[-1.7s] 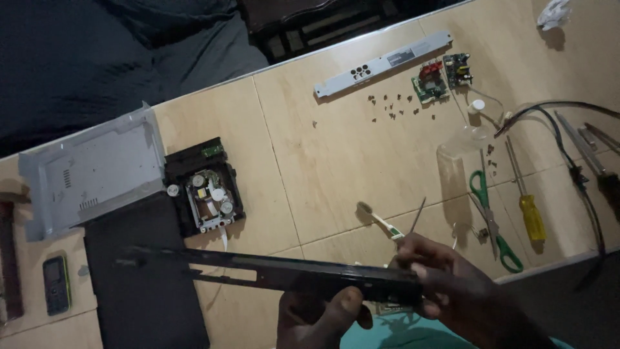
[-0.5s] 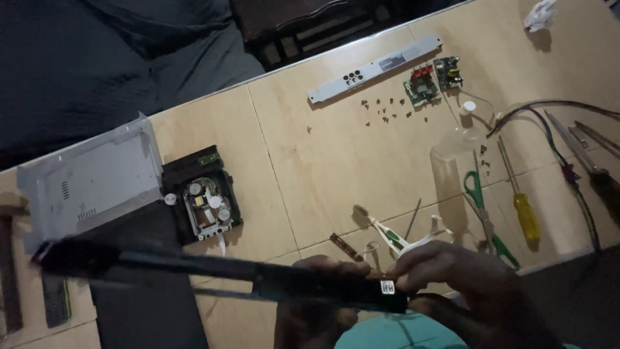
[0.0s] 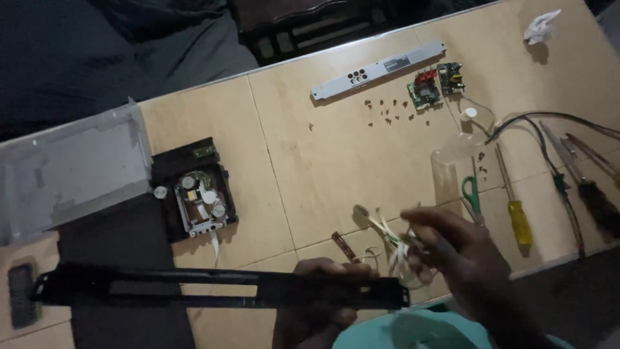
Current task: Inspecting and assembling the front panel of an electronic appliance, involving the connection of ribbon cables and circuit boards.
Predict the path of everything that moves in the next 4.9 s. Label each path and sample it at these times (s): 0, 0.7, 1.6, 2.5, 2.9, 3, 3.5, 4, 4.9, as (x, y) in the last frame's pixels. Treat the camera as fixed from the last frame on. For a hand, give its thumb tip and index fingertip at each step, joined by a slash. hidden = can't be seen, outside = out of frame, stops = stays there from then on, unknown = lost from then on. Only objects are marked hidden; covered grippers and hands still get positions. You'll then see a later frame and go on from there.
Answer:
long black plastic front panel: (223, 289) (228, 276) (304, 234) (326, 221) (331, 219) (333, 215) (345, 195) (343, 197) (333, 202)
small green circuit board with white ribbon cable: (412, 242) (400, 241) hidden hidden hidden hidden hidden (363, 279) (358, 284)
left hand: (353, 312)/(339, 274) (339, 298)/(324, 269) (358, 296)/(349, 246) (368, 276)/(360, 239) (364, 282)/(365, 228) (366, 283)/(368, 232) (347, 280)/(355, 220) (346, 274)/(355, 217) (346, 265)/(358, 231)
right hand: (419, 233)/(401, 222) (414, 258)/(413, 246) (394, 322)/(384, 285) (382, 317)/(355, 283) (386, 319)/(370, 283) (386, 314)/(377, 290) (359, 296)/(361, 282) (367, 284)/(372, 273) (357, 278)/(356, 273)

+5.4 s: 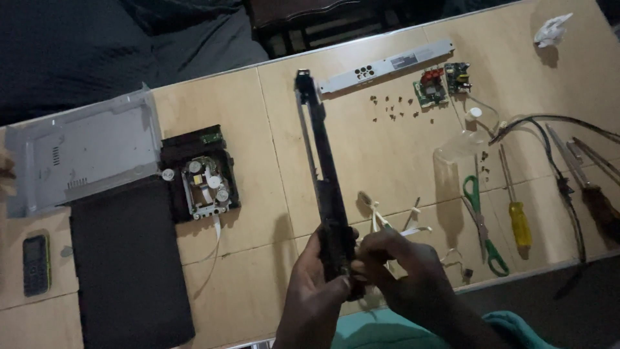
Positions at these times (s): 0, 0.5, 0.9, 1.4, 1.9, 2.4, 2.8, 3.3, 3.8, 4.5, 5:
long black plastic front panel: (327, 186) (315, 178) (303, 182) (302, 187) (302, 182) (298, 180) (301, 190) (298, 182) (269, 181) (246, 194) (283, 188)
small green circuit board with white ribbon cable: (350, 269) (351, 267) (366, 258) (375, 257) (362, 254) (355, 250) (356, 242) (361, 231) (349, 230) (350, 248) (354, 256)
left hand: (354, 275)/(354, 226) (350, 268)/(339, 216) (354, 273)/(344, 222) (363, 270)/(336, 219) (362, 268)/(333, 218) (360, 254)/(335, 217) (357, 243)/(340, 219) (358, 232)/(345, 214) (345, 231)/(325, 209) (341, 250)/(316, 223) (350, 257)/(335, 226)
right hand: (359, 264)/(364, 257) (363, 278)/(361, 269) (384, 267)/(378, 259) (384, 263)/(375, 245) (367, 252)/(367, 254) (360, 255)/(367, 247) (368, 247)/(370, 243) (366, 237)/(362, 232) (363, 234)/(348, 225) (363, 254)/(364, 248) (373, 254)/(366, 237)

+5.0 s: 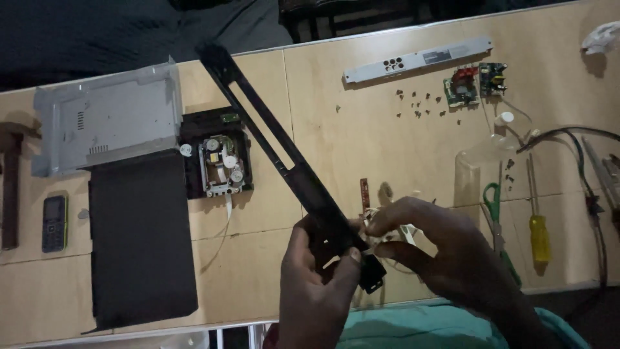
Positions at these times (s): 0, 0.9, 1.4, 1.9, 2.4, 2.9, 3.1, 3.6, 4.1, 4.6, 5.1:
long black plastic front panel: (295, 173) (393, 142) (437, 152) (455, 148) (468, 148) (465, 160) (464, 158) (455, 171) (456, 185) (461, 181) (463, 185)
small green circuit board with white ribbon cable: (360, 248) (374, 256) (367, 255) (375, 254) (372, 248) (364, 242) (362, 241) (355, 239) (348, 256) stops
left hand: (356, 249)/(344, 217) (374, 258)/(370, 207) (367, 263)/(370, 217) (374, 266)/(376, 215) (369, 260)/(374, 211) (359, 252)/(369, 207) (357, 250)/(369, 204) (349, 252)/(361, 208) (343, 262)/(353, 223) (346, 268)/(355, 225) (345, 263)/(350, 225)
right hand: (380, 249)/(374, 231) (409, 189)/(385, 161) (388, 213)/(385, 200) (403, 210)/(398, 197) (408, 207)/(399, 200) (405, 209)/(395, 200) (408, 208)/(401, 197) (451, 230)/(448, 242) (378, 235)/(357, 220) (369, 251)/(362, 226) (366, 250)/(357, 226)

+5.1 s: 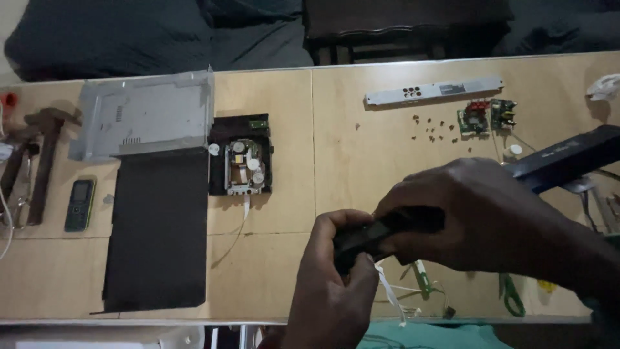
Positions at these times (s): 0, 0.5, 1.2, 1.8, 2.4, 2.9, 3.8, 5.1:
long black plastic front panel: (475, 192) (457, 200) (439, 205) (442, 170) (432, 178) (435, 182) (430, 172) (335, 201)
small green circuit board with white ribbon cable: (368, 248) (360, 244) (355, 245) (348, 218) (349, 217) (357, 223) hidden hidden
left hand: (363, 255)/(369, 222) (352, 257)/(354, 220) (349, 256)/(349, 217) (339, 236)/(342, 193) (335, 233)/(340, 197) (341, 236)/(346, 198) (334, 224)/(340, 200) (227, 251)/(250, 234)
right hand: (382, 245)/(374, 224) (382, 240)/(372, 222) (386, 242)/(378, 216) (382, 217)/(383, 202) (389, 206)/(373, 194) (382, 214)/(378, 198) (383, 210)/(369, 185) (331, 318)/(326, 318)

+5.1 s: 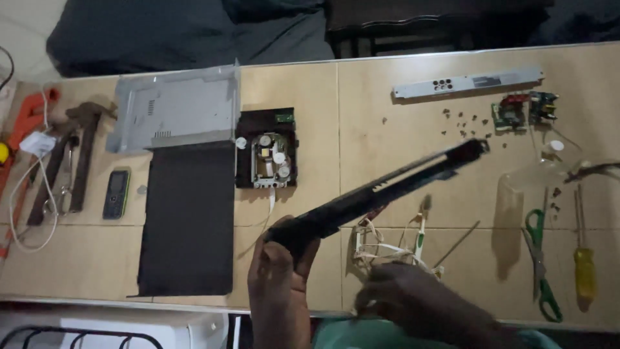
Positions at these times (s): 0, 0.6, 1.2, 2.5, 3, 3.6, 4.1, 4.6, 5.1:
long black plastic front panel: (373, 196) (364, 238) (341, 244) (378, 258) (386, 232) (390, 228) (390, 231) (389, 245) (390, 251)
small green circuit board with white ribbon cable: hidden (417, 264) (440, 237) (399, 200) (395, 208) (400, 210) (399, 212) (402, 216) (404, 227)
left hand: (268, 242)/(286, 227) (270, 208)/(291, 202) (320, 162)/(347, 158) (402, 218)/(403, 187) (394, 216)/(393, 207) (396, 218)/(395, 215) (396, 219)/(396, 221) (406, 230)/(403, 224) (401, 239)/(402, 219)
right hand: (365, 312)/(359, 312) (427, 272)/(420, 268) (446, 247)/(439, 226) (410, 200)/(410, 192) (408, 210)/(406, 202) (416, 203)/(410, 190) (416, 211)/(412, 201) (408, 213)/(415, 208) (413, 219)/(418, 212)

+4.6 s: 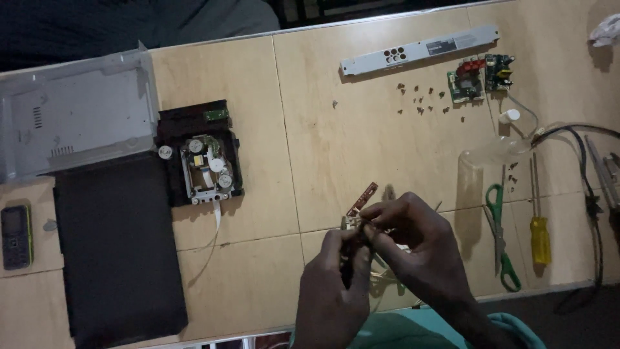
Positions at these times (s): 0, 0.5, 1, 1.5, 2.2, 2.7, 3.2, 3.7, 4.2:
small green circuit board with white ribbon cable: (360, 233) (363, 244) (365, 245) (363, 246) (365, 247) hidden hidden hidden hidden
left hand: (365, 249)/(362, 238) (361, 259)/(361, 231) stops
right hand: (366, 231)/(374, 224) (373, 236)/(378, 226) (371, 241)/(380, 228) (370, 245)/(381, 230) stops

